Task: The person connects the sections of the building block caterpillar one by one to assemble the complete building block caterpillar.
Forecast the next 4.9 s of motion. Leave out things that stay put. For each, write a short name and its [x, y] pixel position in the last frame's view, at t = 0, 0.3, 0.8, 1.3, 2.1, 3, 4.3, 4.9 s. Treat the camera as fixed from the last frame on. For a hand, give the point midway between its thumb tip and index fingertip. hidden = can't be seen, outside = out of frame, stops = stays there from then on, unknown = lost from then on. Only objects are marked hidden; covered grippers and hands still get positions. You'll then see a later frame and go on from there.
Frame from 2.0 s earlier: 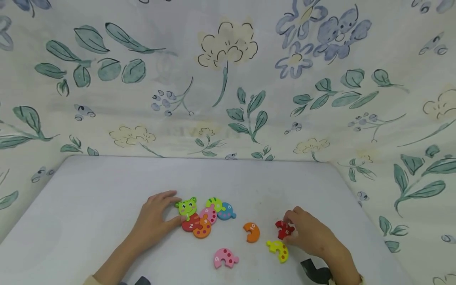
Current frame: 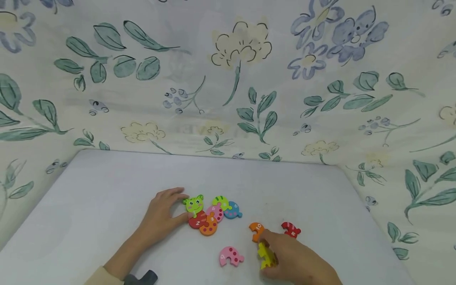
yellow spotted caterpillar block: [266, 255] [260, 226] [250, 210] [245, 213] [243, 216] stops
red striped caterpillar block: [291, 230] [291, 230] [291, 230] [291, 230] [291, 230] [291, 230] [277, 219] [264, 210]
right hand: [254, 261] [248, 228] [241, 211] [237, 214] [240, 217] [270, 209] [269, 225] [258, 212]

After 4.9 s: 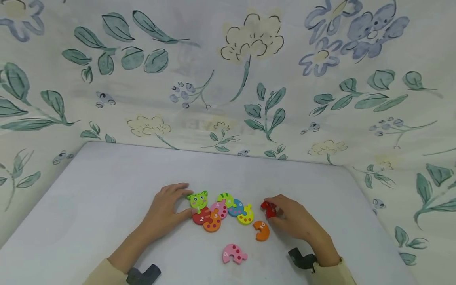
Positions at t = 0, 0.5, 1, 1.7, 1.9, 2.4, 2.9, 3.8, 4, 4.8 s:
red striped caterpillar block: [269, 209] [255, 202] [252, 204] [254, 211] stops
pink spotted caterpillar block: [234, 253] [234, 253] [234, 253] [234, 253] [230, 256] [239, 239] [260, 199] [258, 201] [260, 207] [262, 213]
orange caterpillar tail block: [261, 230] [261, 230] [261, 230] [261, 230] [261, 230] [261, 230] [261, 230] [261, 230] [261, 230] [264, 239]
right hand: [263, 211] [250, 205] [246, 209] [226, 246] [224, 266] [229, 242] [255, 202] [251, 211] [254, 217] [256, 246]

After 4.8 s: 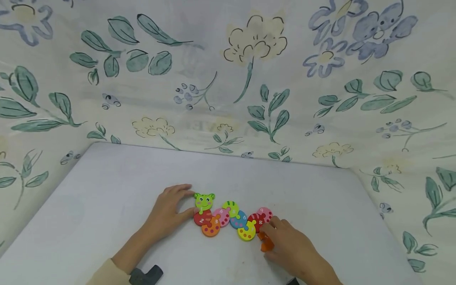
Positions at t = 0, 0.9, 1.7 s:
orange caterpillar tail block: [266, 242] [268, 246] [275, 229]
right hand: [258, 248] [261, 249] [265, 233]

